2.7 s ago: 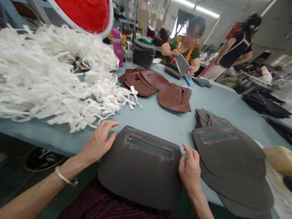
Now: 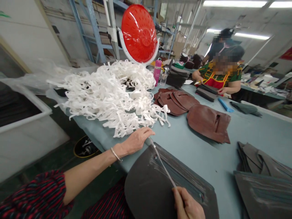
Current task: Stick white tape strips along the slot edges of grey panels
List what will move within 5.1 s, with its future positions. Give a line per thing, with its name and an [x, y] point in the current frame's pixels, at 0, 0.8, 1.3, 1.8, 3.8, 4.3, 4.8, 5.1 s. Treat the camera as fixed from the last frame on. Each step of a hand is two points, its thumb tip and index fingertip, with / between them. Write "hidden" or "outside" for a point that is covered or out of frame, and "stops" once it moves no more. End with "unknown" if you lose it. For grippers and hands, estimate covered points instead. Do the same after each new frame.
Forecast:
white tape strip: [162, 164] [159, 160] [154, 146] [148, 144] [173, 183] stops
left hand: [147, 136]/[155, 135] [145, 143]/[148, 145] [146, 148]/[147, 149] [145, 144]/[149, 144] [151, 157]/[150, 160] [151, 157]/[149, 159] [151, 157]/[149, 158] [152, 160]/[154, 159]

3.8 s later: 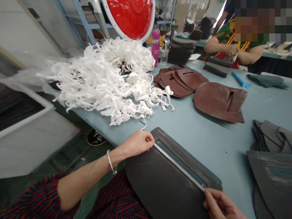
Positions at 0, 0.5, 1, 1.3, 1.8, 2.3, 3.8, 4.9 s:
grey slotted panel: [168, 180] [168, 180] [168, 180] [168, 180] [168, 180] [168, 180] [168, 180] [169, 165]
white tape strip: [179, 167] [180, 166] [180, 166] [179, 165] [179, 166] [180, 168] [178, 166] [178, 147]
left hand: [154, 143]/[153, 146] [154, 143]/[153, 145] [154, 143]/[153, 144] [155, 145]/[157, 145] [147, 156]/[162, 149] [148, 155]/[159, 146] [160, 168]/[177, 162] [165, 136]/[166, 132]

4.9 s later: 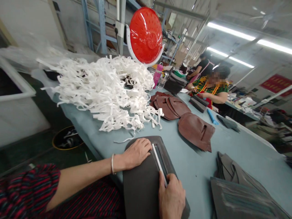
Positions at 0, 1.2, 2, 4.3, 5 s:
grey slotted panel: [148, 181] [147, 183] [151, 186] stops
white tape strip: [159, 164] [159, 168] [160, 171] [167, 185] [167, 185]
left hand: [150, 152]/[152, 148] [148, 154]/[157, 152] [149, 155]/[157, 154] [148, 167]/[155, 159] [143, 185]/[150, 167]
right hand: [162, 172]/[165, 179] [166, 186]/[165, 181] [166, 203]/[164, 188] unknown

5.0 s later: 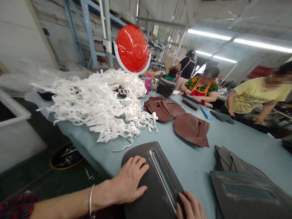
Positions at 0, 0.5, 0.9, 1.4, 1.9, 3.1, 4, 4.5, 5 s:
white tape strip: hidden hidden [165, 129] [164, 142] [159, 194] [164, 173] stops
left hand: [144, 188]/[149, 169] [150, 143]/[152, 142] [146, 124]/[147, 123] [192, 163]/[190, 163] [145, 179]/[141, 182] [145, 153]/[140, 156] stops

